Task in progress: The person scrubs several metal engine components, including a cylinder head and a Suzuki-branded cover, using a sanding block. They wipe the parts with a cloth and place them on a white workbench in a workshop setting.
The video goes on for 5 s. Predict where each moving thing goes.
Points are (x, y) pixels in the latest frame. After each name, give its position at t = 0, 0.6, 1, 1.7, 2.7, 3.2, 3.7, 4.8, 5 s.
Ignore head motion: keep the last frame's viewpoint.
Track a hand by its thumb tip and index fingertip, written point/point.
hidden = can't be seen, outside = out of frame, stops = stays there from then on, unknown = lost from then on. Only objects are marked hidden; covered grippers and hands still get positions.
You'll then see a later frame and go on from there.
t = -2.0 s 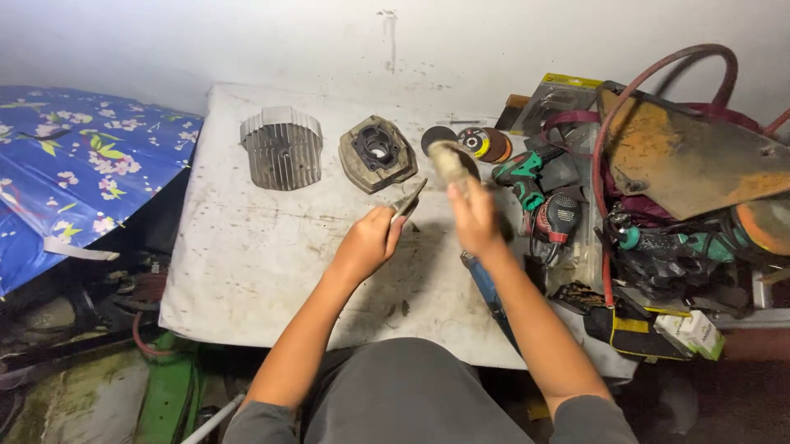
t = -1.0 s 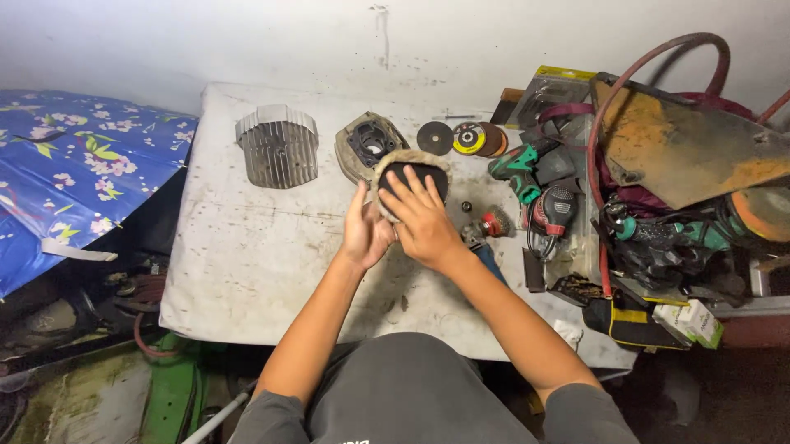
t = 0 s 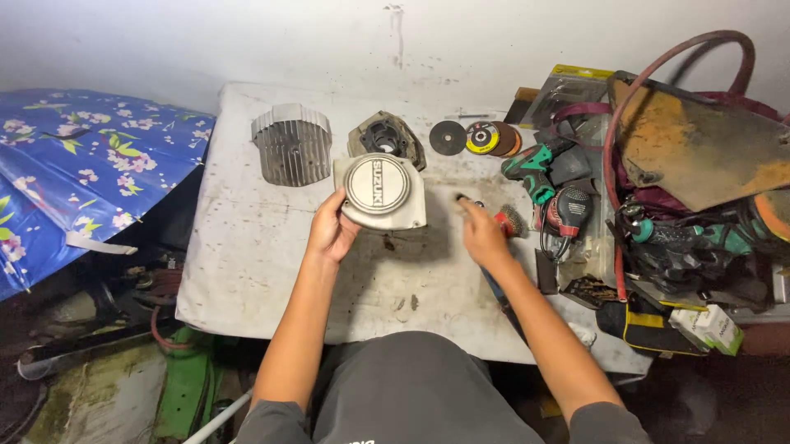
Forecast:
silver Suzuki engine cover: (380, 191) (384, 207) (410, 236) (372, 200) (385, 181) (385, 170) (384, 175) (391, 188) (385, 185)
round wool pad with black backing: (464, 203) (449, 193) (417, 162) (420, 249) (458, 206) (463, 190) (461, 194) (459, 188) (478, 192)
left hand: (346, 186)/(356, 184) (342, 182)/(360, 186) (386, 193)/(395, 194) (329, 188)/(345, 196) (339, 178)/(356, 184) (335, 167)/(357, 172) (337, 171)/(355, 176) (381, 188)/(369, 179) (378, 182)/(368, 174)
right hand: (468, 224)/(456, 204) (450, 218)/(431, 201) (411, 200)/(384, 183) (426, 276)/(396, 265) (426, 223)/(413, 210) (431, 209)/(414, 193) (443, 206)/(431, 185) (464, 184)/(463, 176) (504, 174)/(506, 160)

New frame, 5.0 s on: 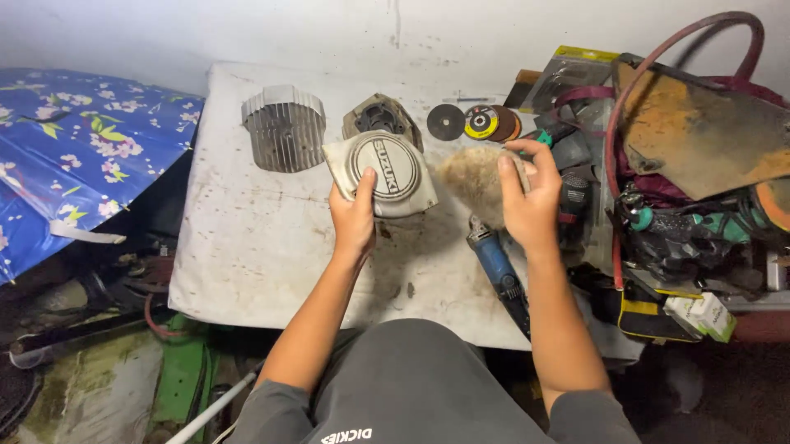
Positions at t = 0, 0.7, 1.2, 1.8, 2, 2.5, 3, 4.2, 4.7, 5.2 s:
silver Suzuki engine cover: (383, 173) (382, 169) (395, 167) (409, 185) (411, 191) (419, 185) (406, 235) (399, 234) (406, 231) (399, 231)
round wool pad with black backing: (479, 180) (445, 164) (445, 202) (469, 215) (460, 237) (425, 228) (437, 180) (427, 171) (457, 164) (447, 176)
left hand: (375, 170)/(365, 161) (380, 167)/(371, 162) (386, 168)/(380, 169) (362, 165)/(380, 159) (368, 171)/(384, 166) (392, 188)/(399, 158) (405, 223)/(409, 166) (393, 227)/(397, 177) (394, 226)/(406, 178) (375, 212)/(389, 188)
right hand: (505, 162)/(508, 147) (425, 199)/(420, 186) (413, 220)/(405, 205) (484, 192)/(479, 183) (457, 208)/(459, 184) (398, 256)/(402, 239) (435, 204)/(407, 197) (418, 198)/(397, 190) (430, 182)/(427, 187) (436, 210)/(420, 190)

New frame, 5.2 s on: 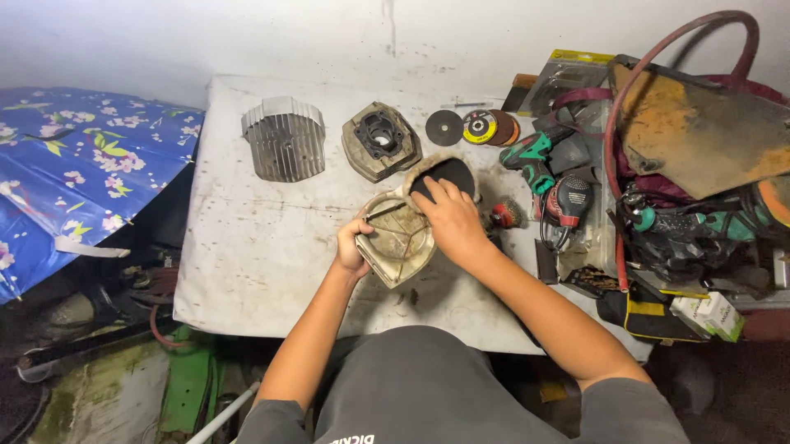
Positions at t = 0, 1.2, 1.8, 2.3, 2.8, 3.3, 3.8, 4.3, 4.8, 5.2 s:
silver Suzuki engine cover: (396, 238) (382, 208) (391, 211) (375, 221) (389, 232) (393, 234) (387, 250) (396, 243) (388, 224) (383, 230)
round wool pad with black backing: (442, 181) (392, 255) (398, 253) (433, 208) (437, 173) (435, 168) (436, 224) (428, 190) (446, 233) (435, 231)
left hand: (371, 219)/(386, 195) (354, 205)/(349, 185) (359, 205)/(375, 204) (317, 207)/(370, 193) (357, 213)/(386, 198) (370, 216)/(395, 202) (359, 225)/(389, 216) (395, 234)/(402, 200) (409, 235)/(394, 203) (370, 258)/(353, 224)
right hand: (432, 215)/(416, 197) (402, 248)/(386, 230) (383, 277)/(367, 262) (426, 229)/(412, 212) (426, 198)/(404, 192) (436, 195)/(407, 181) (435, 246)/(414, 226) (425, 208)/(410, 191) (450, 252)/(438, 237) (422, 223)/(430, 211)

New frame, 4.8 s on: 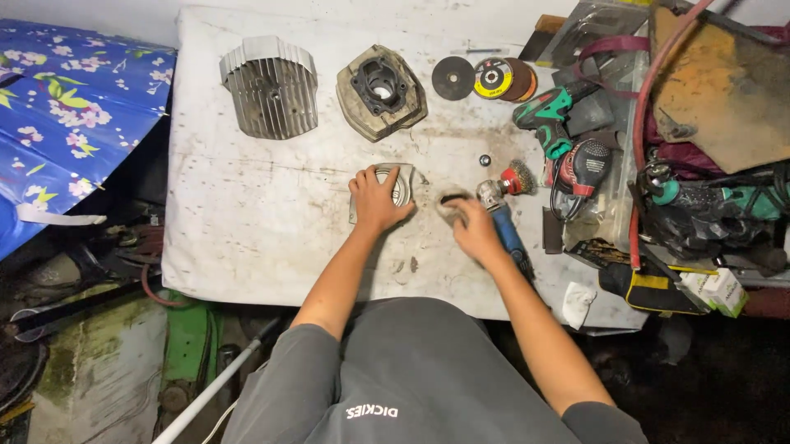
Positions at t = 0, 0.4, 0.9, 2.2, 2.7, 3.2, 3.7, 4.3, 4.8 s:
round wool pad with black backing: (453, 203) (441, 201) (390, 239) (449, 234) (452, 246) stops
engine cylinder block with bore: (381, 92) (381, 92) (381, 92) (381, 92) (381, 92) (375, 88) (379, 89) (385, 93) (422, 124)
left hand: (413, 203)/(398, 168) (371, 226)/(353, 190) (357, 227)/(352, 194) (355, 223)/(341, 184) (363, 235)/(340, 186) stops
right hand: (457, 223)/(444, 208) (428, 192)/(436, 177) (388, 252)/(367, 245) (437, 257)/(425, 236) (409, 191)/(430, 160) (356, 133)/(416, 67) (370, 135)/(418, 75) (388, 136)/(414, 65) (425, 163)/(452, 107)

